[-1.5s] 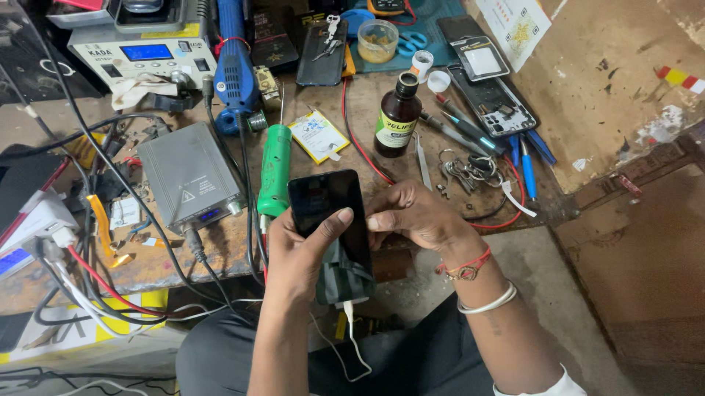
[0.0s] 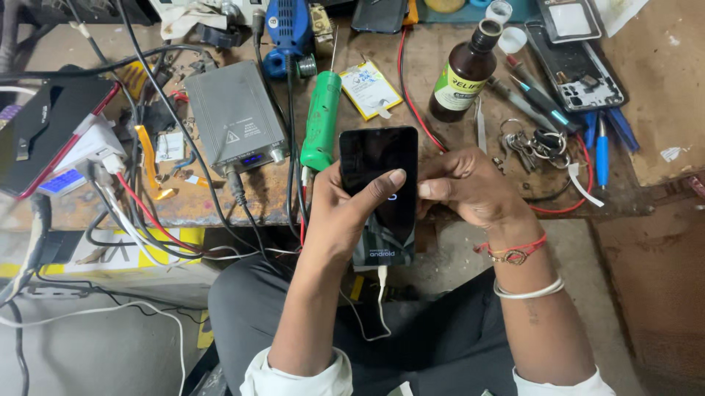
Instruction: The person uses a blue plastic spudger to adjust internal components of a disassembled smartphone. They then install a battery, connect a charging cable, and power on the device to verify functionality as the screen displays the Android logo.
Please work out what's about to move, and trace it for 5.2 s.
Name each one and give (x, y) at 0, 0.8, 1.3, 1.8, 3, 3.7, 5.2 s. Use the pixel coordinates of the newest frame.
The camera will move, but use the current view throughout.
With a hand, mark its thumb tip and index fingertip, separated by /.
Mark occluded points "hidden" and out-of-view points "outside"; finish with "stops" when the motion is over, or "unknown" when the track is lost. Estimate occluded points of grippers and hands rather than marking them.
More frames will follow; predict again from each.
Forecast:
right hand: (430, 187)/(412, 183) (431, 180)/(417, 175) (484, 305)/(464, 317) outside/(334, 395) outside outside outside

